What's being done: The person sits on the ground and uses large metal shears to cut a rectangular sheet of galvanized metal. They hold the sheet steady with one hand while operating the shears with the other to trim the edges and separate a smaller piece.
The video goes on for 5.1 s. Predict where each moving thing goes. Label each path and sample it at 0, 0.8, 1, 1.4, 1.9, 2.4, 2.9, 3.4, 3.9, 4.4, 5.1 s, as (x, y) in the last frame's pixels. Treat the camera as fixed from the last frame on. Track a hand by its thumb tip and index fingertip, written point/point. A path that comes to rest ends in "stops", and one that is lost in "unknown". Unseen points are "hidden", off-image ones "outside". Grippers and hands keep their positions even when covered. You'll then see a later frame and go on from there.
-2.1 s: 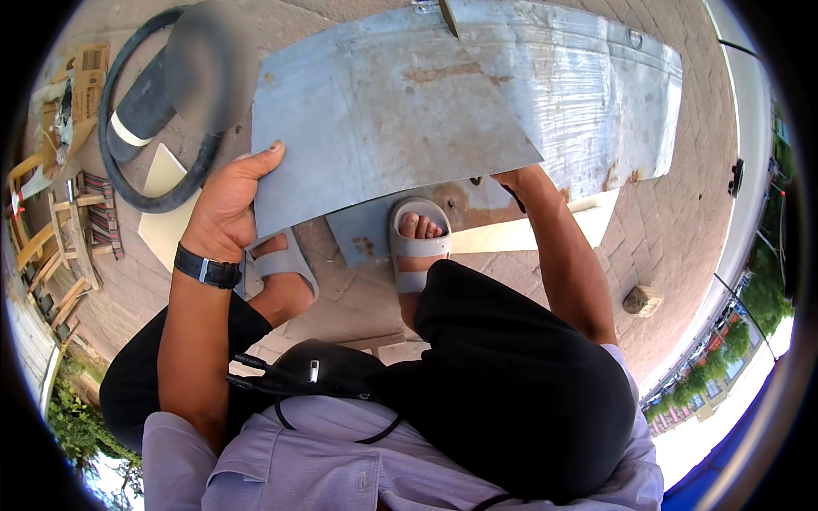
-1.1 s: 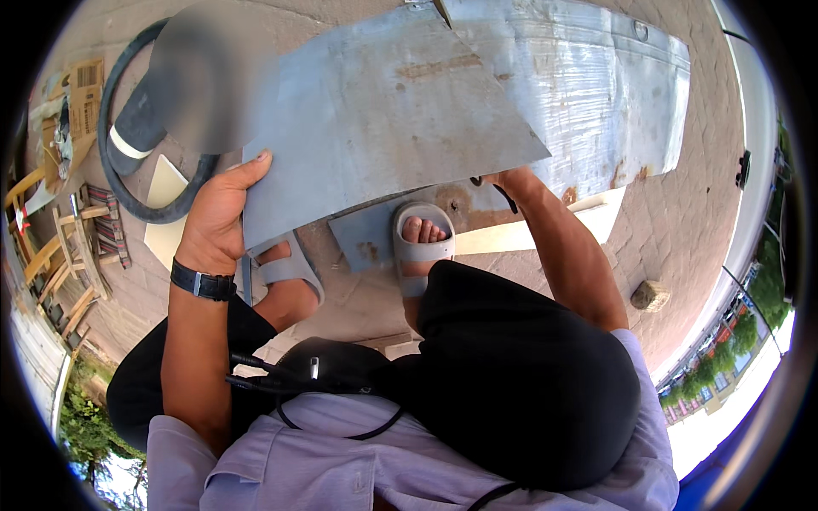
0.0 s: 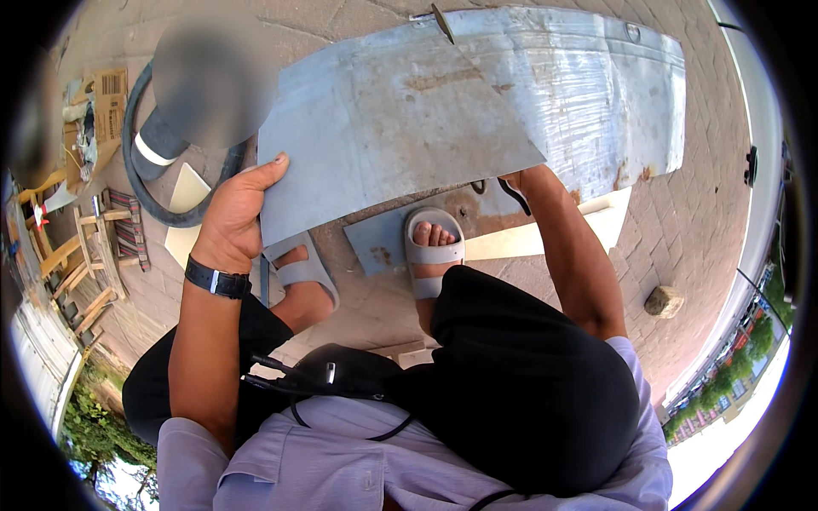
large iron shears: (444, 24) (445, 19) (507, 170) (498, 168) (493, 165) (496, 166) (489, 159) (482, 151) (488, 153) (568, 253) (571, 422)
large galvanized metal sheet: (573, 102) (580, 100) (578, 97) (580, 96) (587, 106) (599, 126) (597, 141) (599, 145) (589, 142) (602, 152) (589, 187)
small ridged galvanized metal piece: (386, 123) (384, 118) (378, 109) (381, 104) (386, 105) (390, 115) (387, 114) (382, 117) (377, 118) (391, 123) (375, 141)
left hand: (281, 153)/(305, 160) (274, 150)/(296, 153) (264, 144)/(288, 146) (263, 140)/(288, 141) (267, 142)/(292, 144) (270, 157)/(293, 158) (277, 147)/(297, 145) (278, 132)/(289, 134) (287, 138)/(300, 136) (320, 155)/(331, 149) (327, 168)/(334, 155)
right hand: (472, 139)/(466, 126) (475, 105)/(461, 102) (469, 115)/(460, 115) (461, 127)/(455, 115) (456, 114)/(447, 117) (457, 124)/(454, 116) (464, 115)/(453, 115) (483, 133)/(472, 128) (490, 187)/(479, 178) (539, 328)/(535, 306) (524, 447)/(529, 428)

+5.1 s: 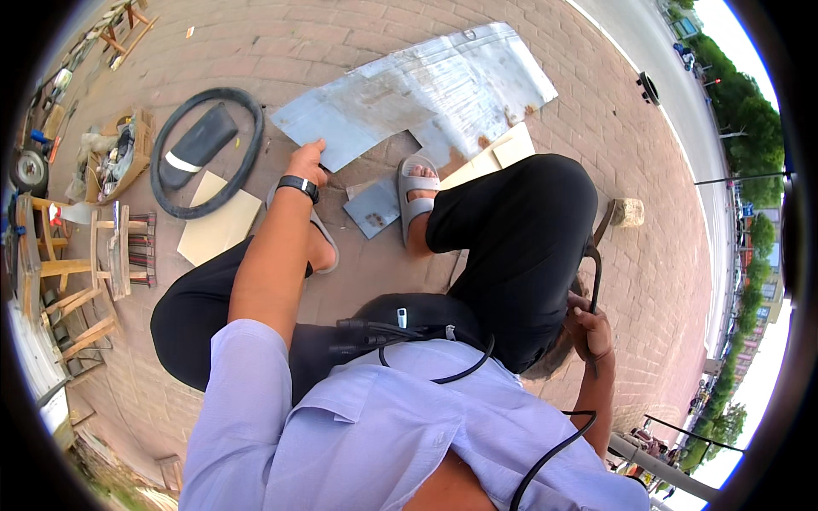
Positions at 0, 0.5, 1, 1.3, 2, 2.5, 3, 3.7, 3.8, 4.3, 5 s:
large iron shears: (592, 255) (661, 199) (653, 116) (606, 95) (566, 136) (562, 154) (515, 175) (451, 178) (449, 177) (442, 170) (442, 160)
large galvanized metal sheet: (467, 92) (462, 105) (477, 95) (481, 82) (476, 94) (484, 111) (506, 121) (493, 123) (490, 122) (489, 126) (490, 134)
small ridged galvanized metal piece: (348, 118) (363, 152) (396, 127) (432, 121) (435, 131) (456, 143) (480, 160) (484, 156) (482, 155) (478, 161) (478, 168)
left hand: (323, 137)/(324, 138) (360, 182)/(362, 183) (399, 156)/(402, 160) (439, 156)/(441, 164) (382, 131)/(362, 126) (405, 163)/(400, 163) (456, 173)/(448, 185) (456, 158)/(453, 172) (455, 156)/(452, 169) (430, 134)/(425, 141) (433, 128)/(430, 132)
right hand: (577, 314)/(568, 298) (647, 271)/(635, 244) (656, 202)/(640, 175) (622, 175)/(599, 159) (580, 199)/(562, 190) (572, 221)/(557, 204) (521, 226)/(511, 216) (445, 203)/(436, 199) (443, 198)/(435, 194) (433, 198)/(426, 196) (439, 185)/(430, 183)

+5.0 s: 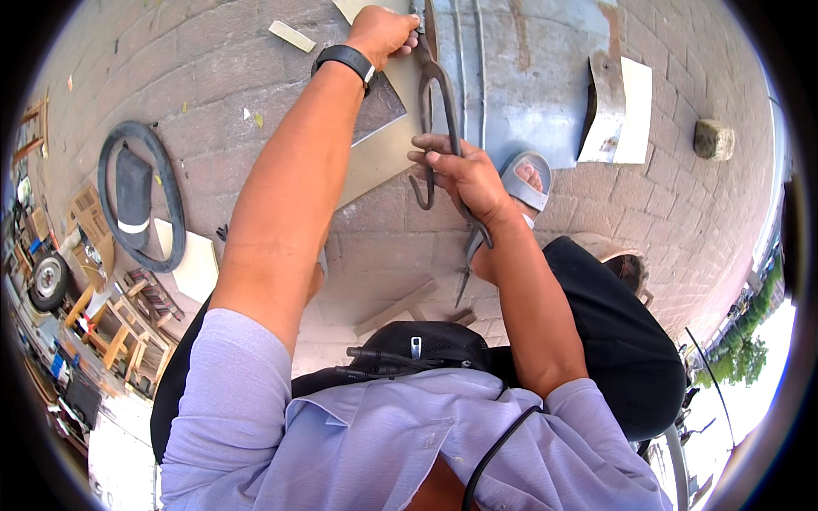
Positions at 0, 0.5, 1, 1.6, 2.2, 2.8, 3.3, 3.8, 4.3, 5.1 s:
large iron shears: (435, 96) (435, 95) (439, 96) (440, 95) (440, 94) (439, 95) (437, 96) (439, 92) (444, 94) (446, 81)
large galvanized metal sheet: (530, 19) (538, 24) (538, 29) (537, 25) (534, 24) (534, 25) (533, 21) (533, 10) outside outside
right hand: (431, 155)/(419, 141) (430, 169)/(416, 148) (432, 168)/(418, 147) (430, 154)/(424, 149) (432, 152)/(424, 146) (429, 152)/(423, 140) (427, 154)/(422, 145) (447, 152)/(444, 148) (447, 158)/(449, 159) (445, 136)/(442, 133)

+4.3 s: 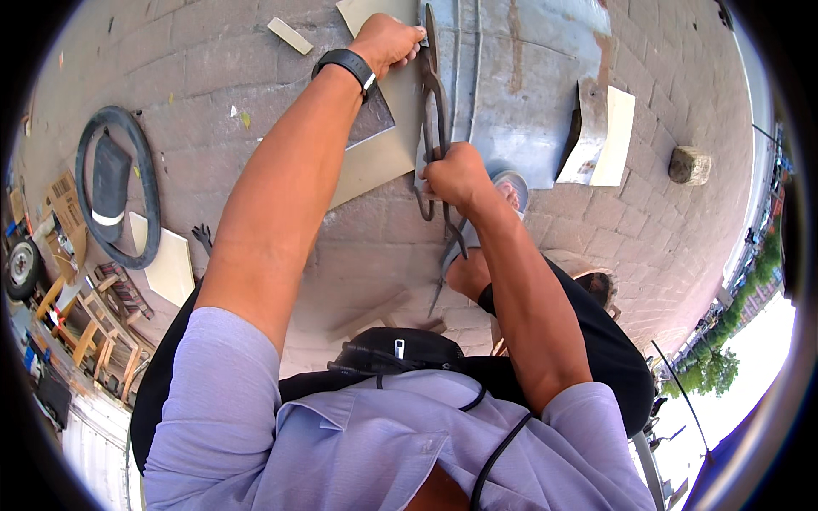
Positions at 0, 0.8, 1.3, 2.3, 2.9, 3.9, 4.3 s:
large iron shears: (433, 109) (438, 96) (439, 96) (435, 95) (435, 94) (438, 92) (440, 89)
right hand: (431, 172)/(432, 173) (432, 150)/(429, 147) (426, 142)/(419, 150) (418, 142)/(427, 150) (432, 154)/(433, 149) (436, 152)/(430, 162) (436, 147)/(436, 142)

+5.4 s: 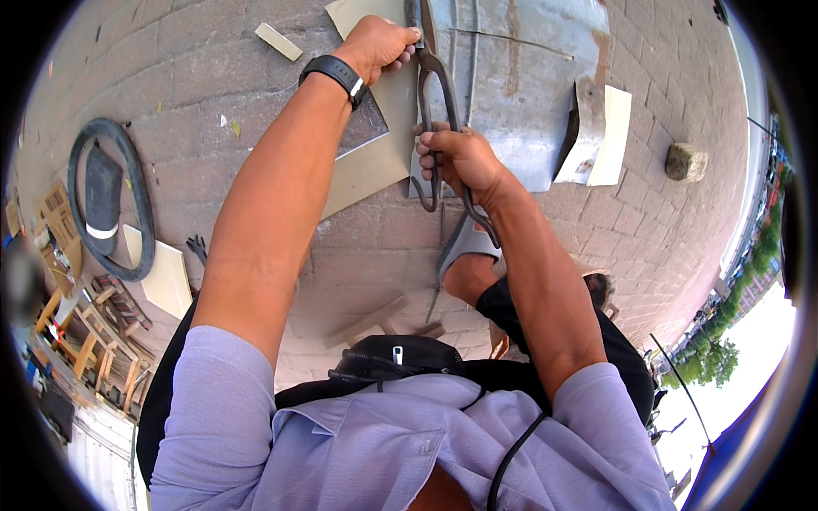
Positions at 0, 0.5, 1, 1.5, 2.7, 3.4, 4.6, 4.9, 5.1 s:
large iron shears: (435, 89) (434, 90) (421, 127) (417, 170) (696, 323) (719, 356) (719, 376) (716, 419) (707, 449)
large galvanized metal sheet: (524, 23) (526, 25) (529, 26) (528, 24) (546, 45) (617, 117) (594, 91) (543, 23) (553, 36)
small ridged galvanized metal piece: (498, 109) (498, 110) (496, 110) (488, 114) (487, 112) (535, 123) (399, 97) (396, 94) (408, 94)
left hand: (422, 31)/(414, 44) (423, 32)/(415, 42) (423, 35)/(413, 47) (404, 37)/(405, 52) (420, 175)/(401, 165) (454, 136)/(450, 129) (320, 111)/(312, 105) (319, 126)/(318, 118) (328, 120)/(326, 109)
right hand: (425, 138)/(415, 135) (421, 144)/(414, 140) (411, 187)/(397, 174) (404, 238)/(405, 225) (647, 394)/(634, 327) (681, 395)/(682, 334) (682, 411)/(688, 352) (663, 453)/(671, 389) (645, 485)/(657, 408)

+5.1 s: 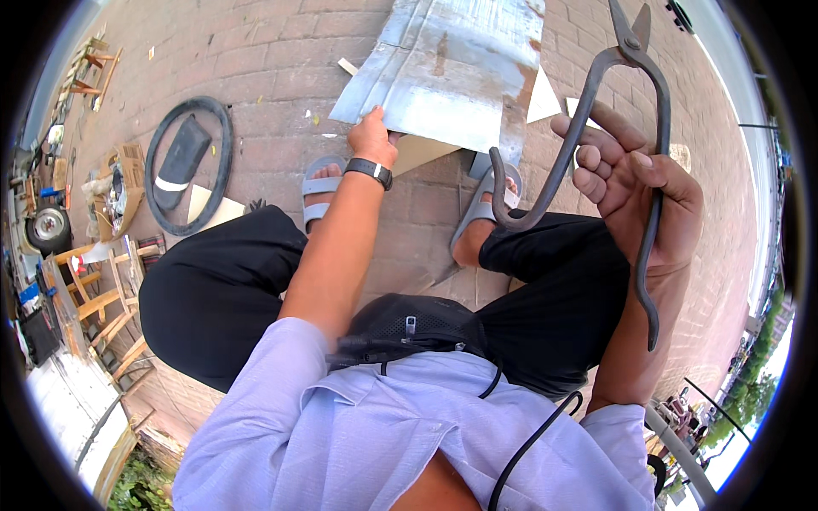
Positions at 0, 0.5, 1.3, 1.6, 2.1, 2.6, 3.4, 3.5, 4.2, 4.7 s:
large iron shears: (626, 74) (634, 61) (665, 103) (659, 99) (637, 76) (644, 85) (624, 79) (626, 74) (463, 61) (449, 70)
large galvanized metal sheet: (473, 26) (473, 23) (515, 71) (477, 34) stops
small ridged galvanized metal piece: (427, 95) (443, 78) (437, 29) (360, 9) (326, 15) (377, 63) (356, 79) (349, 90) (307, 111) (270, 75)
left hand: (379, 106)/(377, 106) (406, 58)/(405, 71) outside outside (263, 8)/(288, 9) outside (306, 17)/(306, 25) (294, 38)/(295, 45) (245, 74)/(250, 82) (182, 78)/(194, 75)
right hand: (647, 159)/(585, 108) (665, 155)/(588, 95) (694, 163)/(627, 122) (687, 158)/(624, 128) (666, 140)/(597, 107) (666, 155)/(597, 115) (650, 157)/(561, 121) (652, 157)/(562, 117) (493, 98)/(480, 102) (484, 107)/(472, 105)

